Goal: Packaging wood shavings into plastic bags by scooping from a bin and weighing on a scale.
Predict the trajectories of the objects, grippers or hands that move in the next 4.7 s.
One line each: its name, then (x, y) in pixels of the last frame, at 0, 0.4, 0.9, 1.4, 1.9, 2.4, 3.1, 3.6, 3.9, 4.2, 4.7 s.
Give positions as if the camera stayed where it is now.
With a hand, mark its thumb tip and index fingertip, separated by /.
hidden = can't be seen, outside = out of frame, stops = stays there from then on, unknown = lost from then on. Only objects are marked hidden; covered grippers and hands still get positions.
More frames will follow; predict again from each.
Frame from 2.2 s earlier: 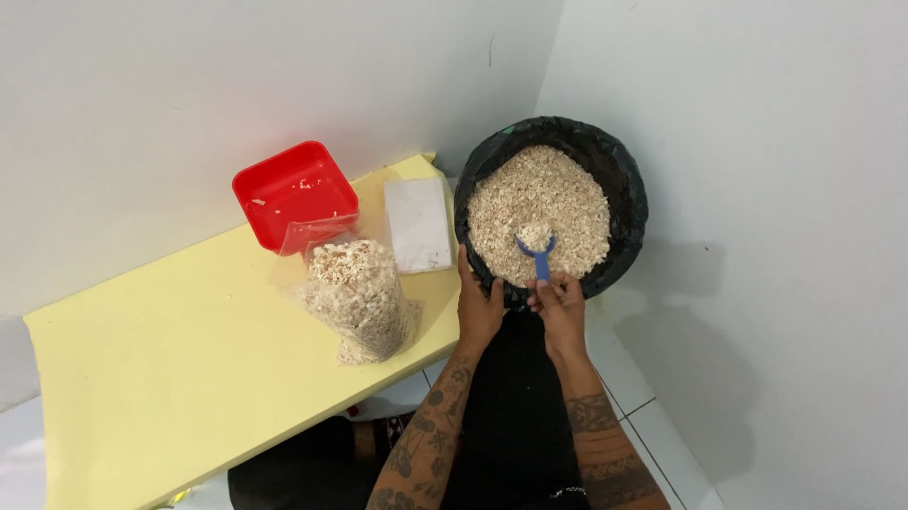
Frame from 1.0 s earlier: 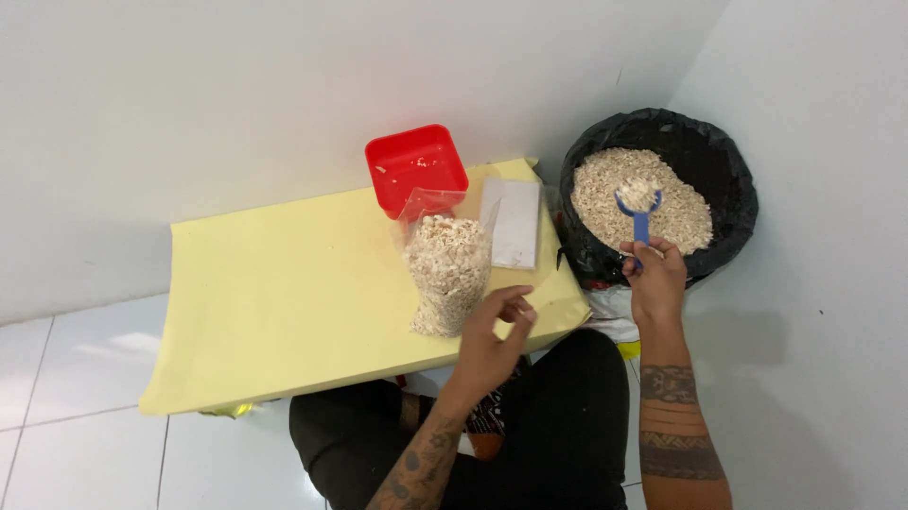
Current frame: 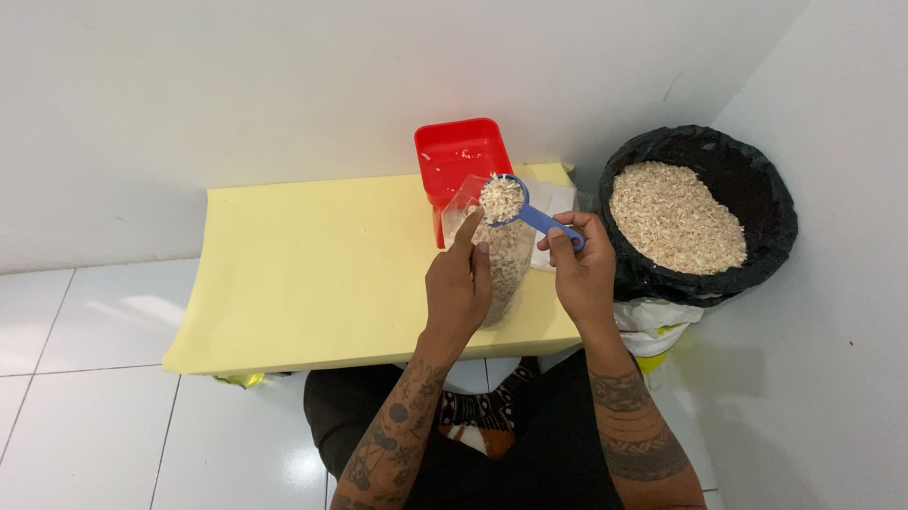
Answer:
blue plastic scoop: (519, 208) (508, 206) (607, 198) (664, 262) stops
clear bag of wood shavings: (497, 258) (498, 259) (491, 258) (491, 258) (491, 258) (496, 276) (485, 289) (487, 292) (496, 291) (492, 282) (489, 288)
left hand: (480, 244)/(481, 216) (478, 238)/(485, 233) (496, 286)/(485, 264) (535, 335)/(528, 309) (464, 300)/(438, 279) (463, 248)/(447, 230) (423, 246)/(424, 249) (480, 270)/(443, 223) (477, 251)/(474, 233) (453, 238)/(465, 248) (437, 255)/(452, 250)
right hand: (554, 232)/(556, 220) (541, 239)/(537, 228) (634, 248)/(635, 229) (654, 301)/(658, 296) (568, 325)/(557, 323) (532, 234)/(524, 219) (541, 227)/(535, 233) (501, 252)/(500, 233) (520, 228)/(506, 244) (533, 213)/(518, 239) (526, 242)/(518, 269)

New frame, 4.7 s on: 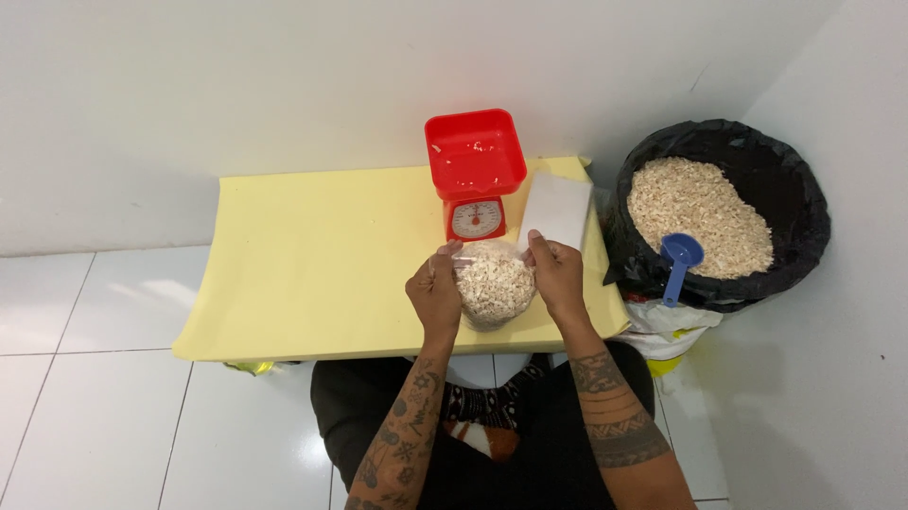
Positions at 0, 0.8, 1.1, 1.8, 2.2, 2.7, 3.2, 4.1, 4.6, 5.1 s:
clear bag of wood shavings: (494, 285) (492, 286) (496, 286) (496, 281) (494, 274) (496, 272) (494, 278) (512, 267) (498, 283) (491, 280)
left hand: (443, 247)/(458, 243) (469, 237)/(458, 224) (485, 251)/(483, 236) (481, 260)/(487, 252) (472, 261)/(488, 258) (481, 282)/(483, 273) (476, 286)/(481, 278) (520, 268)/(513, 226) (506, 281)/(510, 241) (490, 275)/(487, 237)
right hand: (536, 235)/(527, 263) (519, 236)/(529, 217) (516, 248)/(514, 239) (510, 258)/(506, 251) (524, 261)/(506, 261) (533, 268)/(517, 262) (530, 278)/(516, 266) (527, 282)/(521, 260) (498, 250)/(484, 225) (493, 254)/(480, 235)

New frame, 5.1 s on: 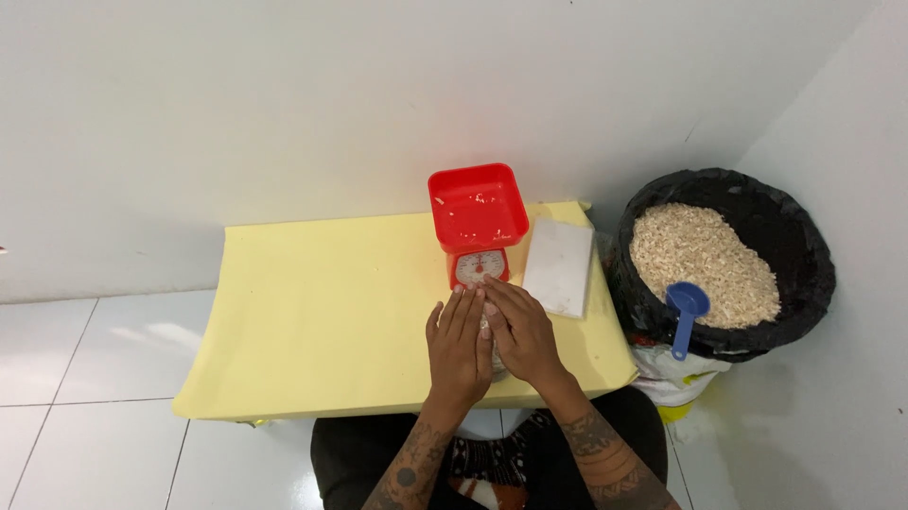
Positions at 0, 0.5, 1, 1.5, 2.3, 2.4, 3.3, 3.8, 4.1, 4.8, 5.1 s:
clear bag of wood shavings: (488, 336) (488, 339) (491, 334) (495, 324) (483, 323) (487, 320) (470, 188) (472, 181) stops
left hand: (488, 328)/(483, 290) (487, 327)/(484, 291) (489, 323)/(488, 288) (482, 317)/(473, 285) (450, 337)/(442, 328) (451, 342)/(446, 328) (419, 187)/(436, 185) (420, 285)/(417, 276) (431, 354)/(428, 374) (441, 356)/(436, 372) (440, 358)/(436, 374)
right hand: (489, 307)/(475, 287) (488, 305)/(477, 287) (491, 302)/(479, 284) (558, 298)/(522, 287) (527, 343)/(521, 327) (529, 341)/(524, 325) (498, 213)/(505, 206) (534, 266)/(545, 276) (504, 345)/(520, 364) (500, 346)/(512, 364) (499, 349)/(511, 367)

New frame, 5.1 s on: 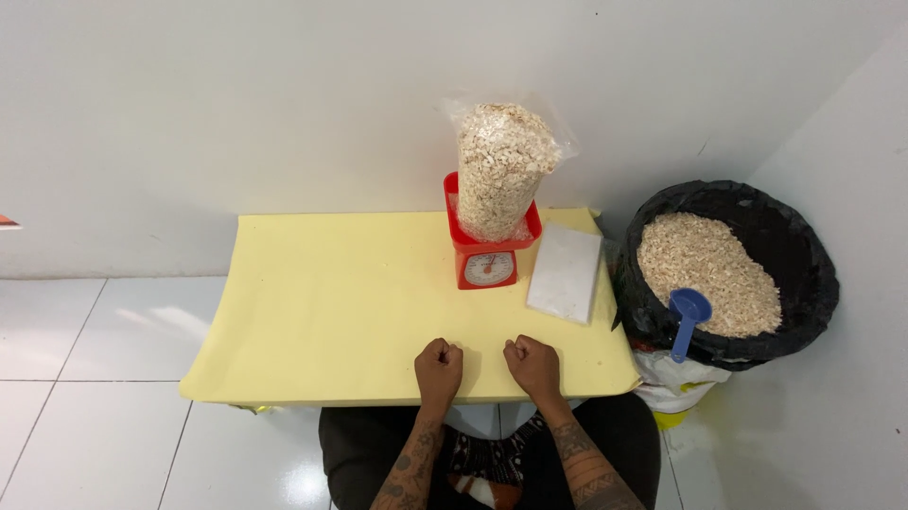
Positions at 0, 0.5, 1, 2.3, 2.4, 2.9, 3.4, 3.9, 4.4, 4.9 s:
clear bag of wood shavings: (501, 170) (501, 170) (501, 170) (523, 167) (527, 149) (533, 242) (511, 319) (509, 331) stops
left hand: (452, 349)/(447, 365) (453, 348)/(447, 364) (449, 332)/(449, 353) (494, 154)/(474, 162) (495, 141)/(471, 147) (515, 271)/(471, 252) (498, 342)/(463, 326) (467, 318)/(472, 311) (450, 310)/(454, 294) (493, 350)/(440, 304)
right hand: (510, 346)/(521, 364) (508, 345)/(521, 364) (510, 336)/(521, 355) (549, 169)/(539, 166) (557, 153)/(546, 148) (571, 251)/(539, 245) (554, 305)/(537, 293) (558, 326)/(566, 292) (566, 305)/(581, 282) (592, 291)/(573, 284)

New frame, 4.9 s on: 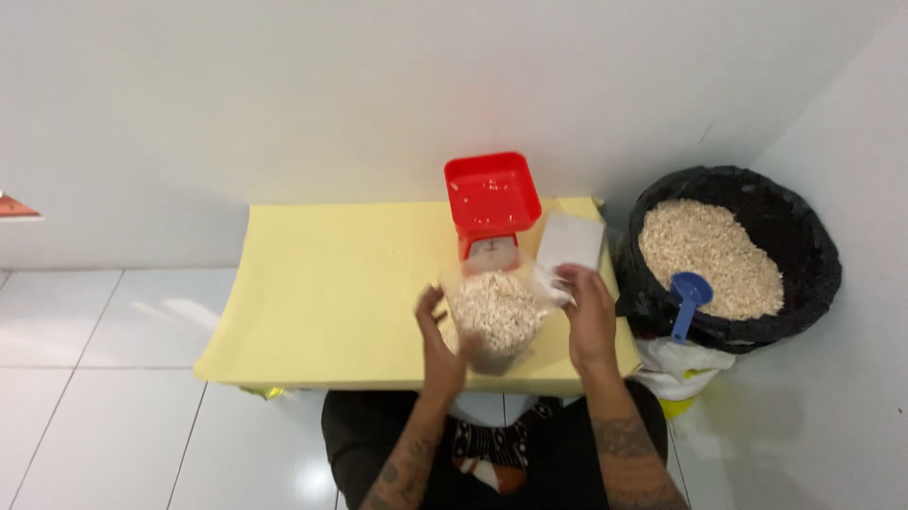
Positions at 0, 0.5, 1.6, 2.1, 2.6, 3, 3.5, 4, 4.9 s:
clear bag of wood shavings: (495, 316) (475, 340) (358, 204) (364, 199) (373, 204) stops
stack of empty plastic bags: (570, 248) (570, 248) (570, 248) (570, 248) (570, 248) (570, 248) (556, 259) (553, 312) (525, 326)
left hand: (481, 332)/(432, 289) (501, 384)/(458, 348) (394, 246)/(342, 225) (396, 251)/(329, 238) (394, 282)/(352, 272) (501, 336)/(502, 338) (529, 297)/(511, 278) (509, 347)/(499, 337) (484, 353)/(467, 329)
right hand: (580, 272)/(562, 266) (512, 362)/(512, 339) (391, 299)/(404, 263) (398, 299)/(412, 270) (424, 295)/(430, 275) (552, 340)/(545, 338) (565, 300)/(584, 294) (548, 348)/(551, 346) (530, 367)/(555, 352)

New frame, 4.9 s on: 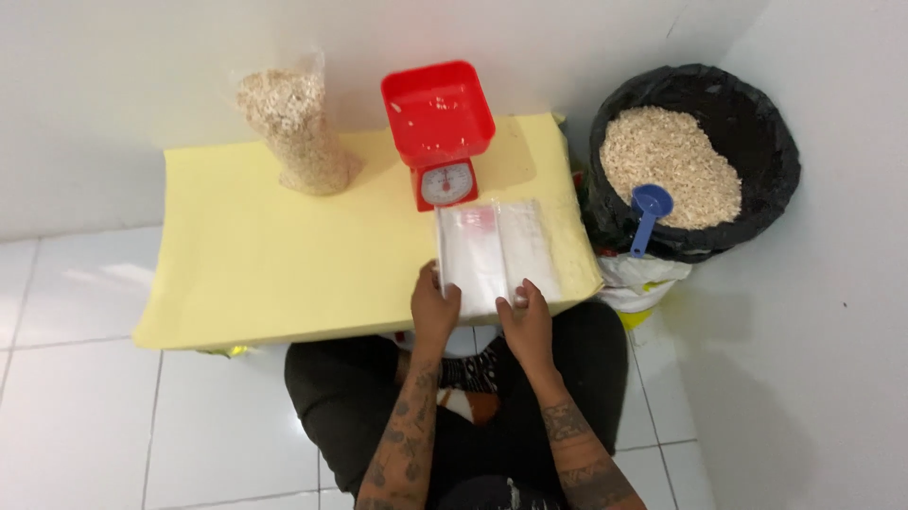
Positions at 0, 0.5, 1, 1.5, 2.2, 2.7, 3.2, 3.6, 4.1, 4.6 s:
stack of empty plastic bags: (490, 256) (503, 256) (488, 267) (465, 265) (469, 271) stops
single empty clear plastic bag: hidden hidden hidden hidden hidden hidden (456, 235) (381, 207) (344, 232) (314, 258)
left hand: (453, 287)/(434, 264) (471, 289)/(448, 267) (424, 285)/(409, 269) (394, 294)/(370, 274) (480, 289)/(451, 254) (458, 281)/(457, 261) (415, 259)/(424, 243) (341, 244)/(341, 218) (345, 257)/(316, 248) (351, 261)/(309, 256)
right hand: (499, 298)/(525, 282) (493, 291)/(500, 279) (426, 324)/(421, 303) (490, 285)/(505, 263) (496, 286)/(513, 265) (490, 301)/(519, 272) (485, 293)/(511, 265) (475, 299)/(498, 270) stops

